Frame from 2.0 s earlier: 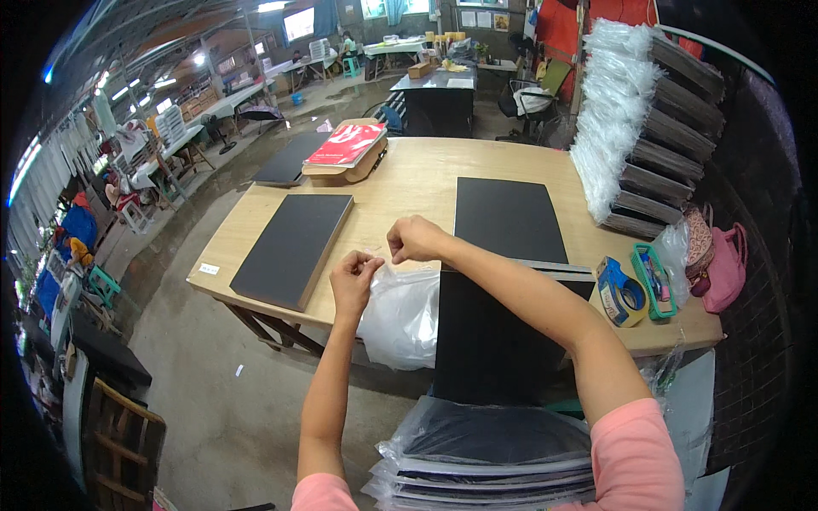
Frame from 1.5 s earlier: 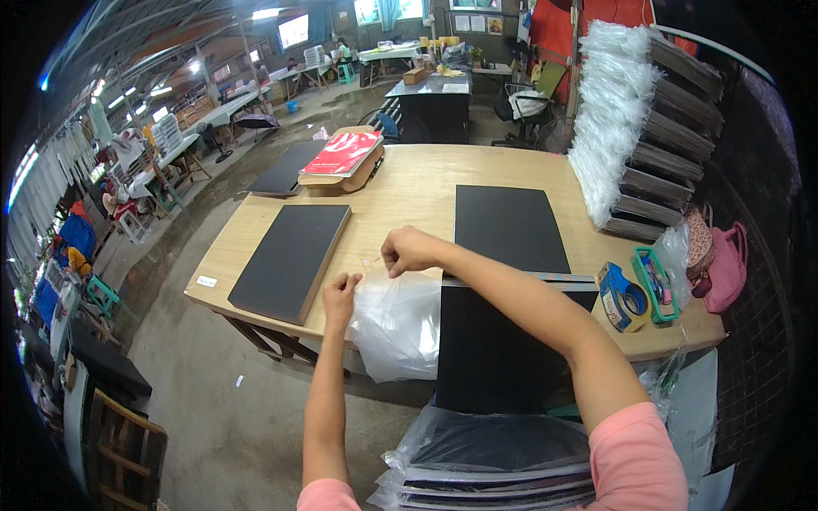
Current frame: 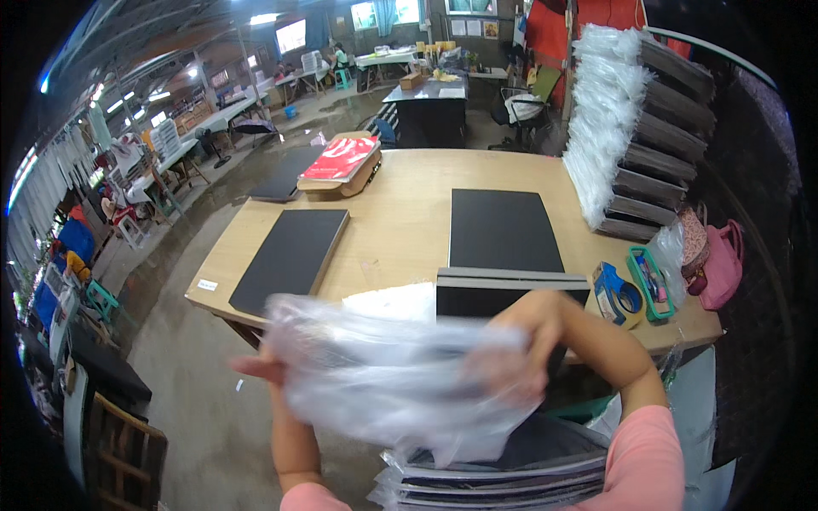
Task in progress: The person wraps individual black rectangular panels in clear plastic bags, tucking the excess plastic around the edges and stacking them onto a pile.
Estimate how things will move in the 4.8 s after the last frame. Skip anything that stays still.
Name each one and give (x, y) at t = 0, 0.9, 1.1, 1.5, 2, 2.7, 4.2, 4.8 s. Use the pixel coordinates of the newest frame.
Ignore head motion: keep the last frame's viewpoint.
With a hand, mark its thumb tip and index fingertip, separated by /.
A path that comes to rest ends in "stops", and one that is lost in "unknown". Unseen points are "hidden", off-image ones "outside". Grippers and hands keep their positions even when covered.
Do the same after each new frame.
clear plastic bag: (399, 377) (515, 328) (515, 354) (514, 365) (514, 369) (495, 443) stops
black panel with white back: (509, 335) (509, 354) (512, 358) (514, 384) (514, 395) (496, 451) stops
left hand: (314, 379)/(347, 378) (427, 323)/(443, 286) (423, 357)/(441, 327) (423, 359)/(451, 334) (431, 365)/(445, 347) (424, 405)/(433, 410) (352, 308)/(345, 297) (361, 286)/(344, 272)
right hand: (547, 384)/(531, 395) (596, 309)/(591, 295) (605, 336)/(600, 322) (601, 359)/(595, 339) (603, 363)/(596, 348) (560, 423)/(555, 425) (562, 395)/(567, 391) (393, 272)/(394, 264)

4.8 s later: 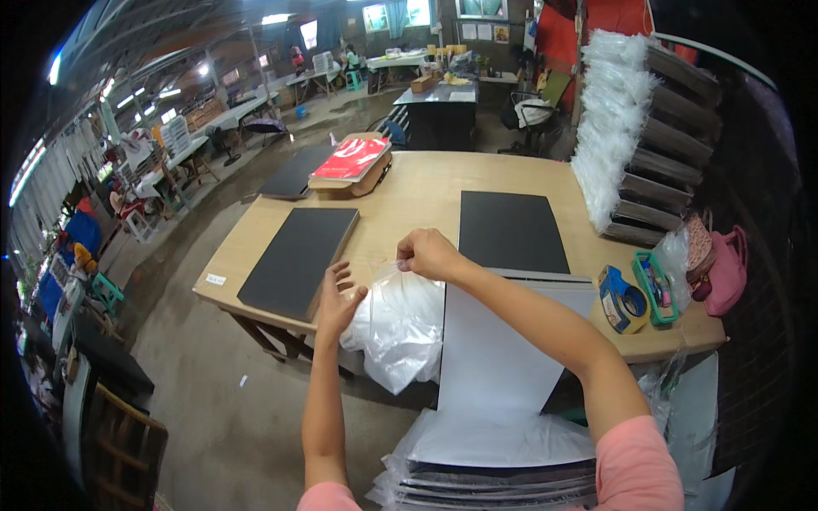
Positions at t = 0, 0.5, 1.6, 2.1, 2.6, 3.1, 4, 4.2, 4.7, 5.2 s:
clear plastic bag: (399, 322) (401, 326) (511, 363) (519, 362) (496, 429) (495, 447) stops
clear plastic bag: hidden hidden hidden hidden (398, 340) (400, 359) (397, 354) (395, 347) (509, 410) (482, 405)
black panel with white back: (511, 347) (511, 347) (511, 347) (517, 379) (497, 429) (495, 447) stops
left hand: (369, 282)/(352, 268) (389, 276)/(379, 263) (427, 344)/(431, 320) (442, 353)/(444, 358) (434, 389)/(436, 403) (346, 347)/(349, 350) (371, 313)/(372, 316) (352, 301)/(378, 316) (402, 454)/(420, 451) (375, 353)/(396, 381)
right hand: (401, 270)/(402, 262) (403, 255)/(399, 252) (605, 368)/(602, 362) (597, 340)/(596, 343) (555, 419)/(554, 424) (552, 417)/(553, 418) (380, 303)/(381, 293) (386, 298)/(387, 294) (603, 418)/(587, 428) (608, 408)/(582, 431)

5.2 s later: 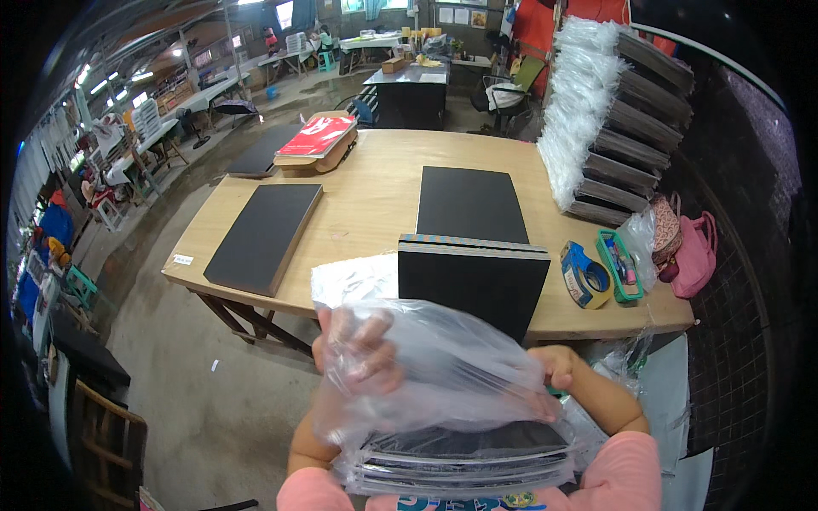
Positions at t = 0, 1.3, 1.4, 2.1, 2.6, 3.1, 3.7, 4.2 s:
clear plastic bag: (437, 370) (472, 289) (470, 288) (473, 338) (470, 369) (465, 414) stops
clear plastic bag: hidden hidden hidden hidden hidden (365, 303) (362, 316) (350, 314)
black panel with white back: (470, 296) (473, 316) (471, 316) (472, 331) (474, 371) (471, 413) (465, 408) (465, 408)
left hand: (327, 314)/(346, 341) (395, 279)/(412, 255) (395, 279)/(411, 256) (385, 333)/(402, 323) (392, 349)/(399, 351) (366, 364)/(367, 369) (317, 297)/(313, 298) (314, 287)/(310, 284)
right hand: (570, 379)/(544, 402) (548, 286)/(547, 264) (548, 286)/(547, 262) (574, 334)/(570, 313) (548, 360)/(537, 363) (511, 389)/(512, 391) (402, 318)/(396, 299) (341, 254)/(343, 254)

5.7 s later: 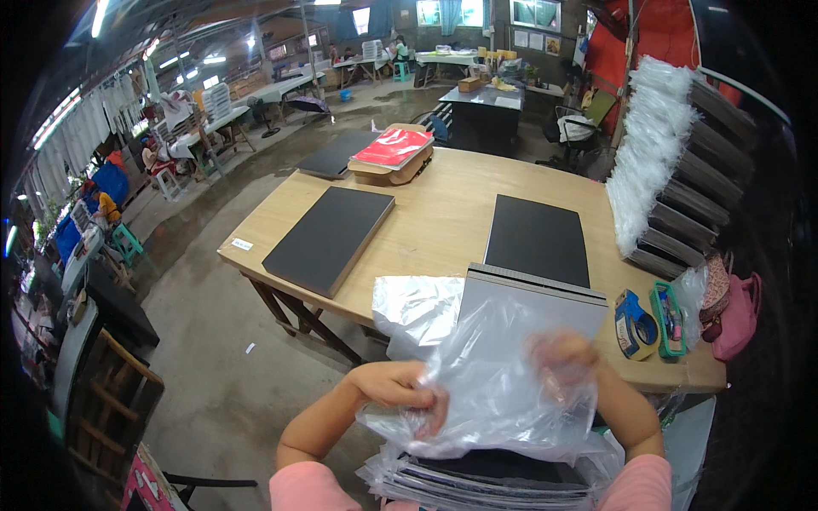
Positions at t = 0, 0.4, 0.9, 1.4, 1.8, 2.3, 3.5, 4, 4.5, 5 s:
clear plastic bag: (492, 383) (491, 397) (539, 327) (521, 373) (484, 433) stops
black panel with white back: (527, 330) (527, 330) (529, 352) (519, 387) (487, 433) (495, 440) stops
left hand: (415, 403)/(427, 410) (411, 370)/(437, 370) (468, 310)/(479, 284) (450, 347)/(453, 356) (436, 394)/(435, 403) (389, 296)/(388, 290) (415, 272)/(405, 230) (411, 269)/(402, 241) (385, 289)/(377, 265) (432, 256)/(424, 244)
right hand: (557, 390)/(519, 409) (595, 435)/(569, 443) (612, 335)/(609, 318) (591, 383)/(581, 387) (544, 425)/(542, 428) (549, 415)/(562, 401) (438, 264)/(439, 254) (433, 269)/(434, 262) (438, 256)/(438, 254) (452, 245)/(451, 243)

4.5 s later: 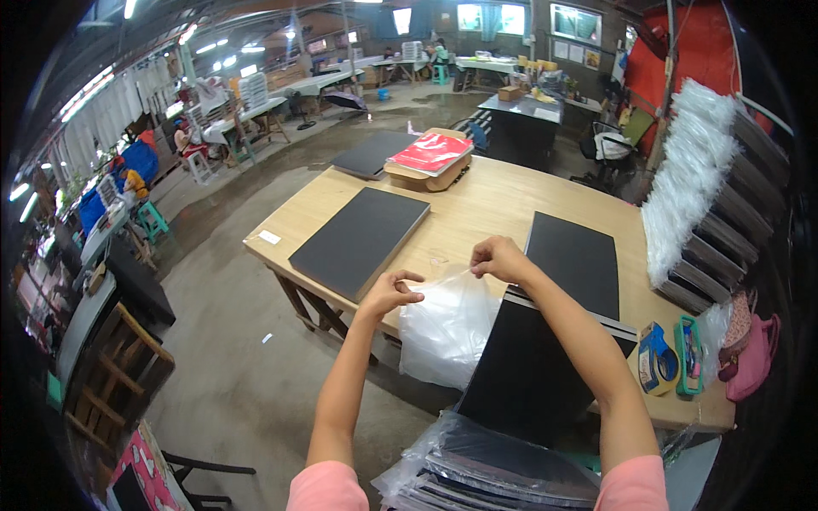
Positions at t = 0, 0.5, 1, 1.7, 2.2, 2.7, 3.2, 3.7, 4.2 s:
clear plastic bag: (446, 326) (454, 334) (436, 341) (555, 389) (553, 399) (533, 425) (510, 457) stops
black panel with white back: (537, 377) (537, 377) (537, 377) (537, 377) (545, 423) (535, 428) (513, 458) stops
left hand: (415, 300)/(409, 274) (468, 271)/(460, 258) (425, 287)/(451, 304) (492, 375)/(494, 357) (481, 378)/(497, 359) (460, 398)/(461, 405) (387, 313)/(387, 313) (458, 290)/(450, 281) (444, 333)/(455, 342)
right hand: (474, 271)/(474, 269) (489, 262)/(488, 259) (501, 342)/(484, 348) (639, 401)/(641, 399) (625, 402)/(629, 384) (580, 444)/(573, 446) (552, 452)/(565, 448) (471, 291)/(468, 273) (451, 303)/(448, 299)

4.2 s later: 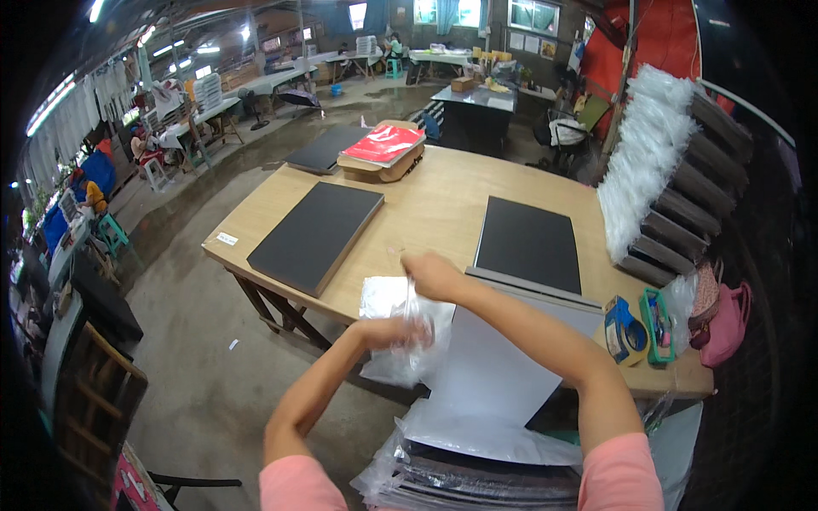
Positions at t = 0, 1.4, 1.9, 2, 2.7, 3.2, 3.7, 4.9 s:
clear plastic bag: (409, 335) (534, 335) (505, 396) (475, 408) (488, 438) stops
clear plastic bag: hidden hidden (408, 320) (408, 320) (410, 328) (420, 323) (420, 320) (528, 345)
black panel with white back: (509, 358) (515, 365) (501, 400) (477, 410) (488, 438) stops
left hand: (405, 319)/(417, 328) (450, 326)/(472, 293) (423, 363)/(423, 370) (422, 376)/(427, 384) (378, 300)/(376, 295) (418, 265)/(415, 258) (416, 315)/(409, 333) (456, 330)/(469, 301)
right hand: (409, 289)/(406, 286) (612, 328)/(607, 324) (564, 416)/(558, 417) (547, 425)/(545, 428) (539, 427)/(553, 423) (439, 278)/(428, 252) (415, 294)/(414, 288) (605, 344)/(602, 324)

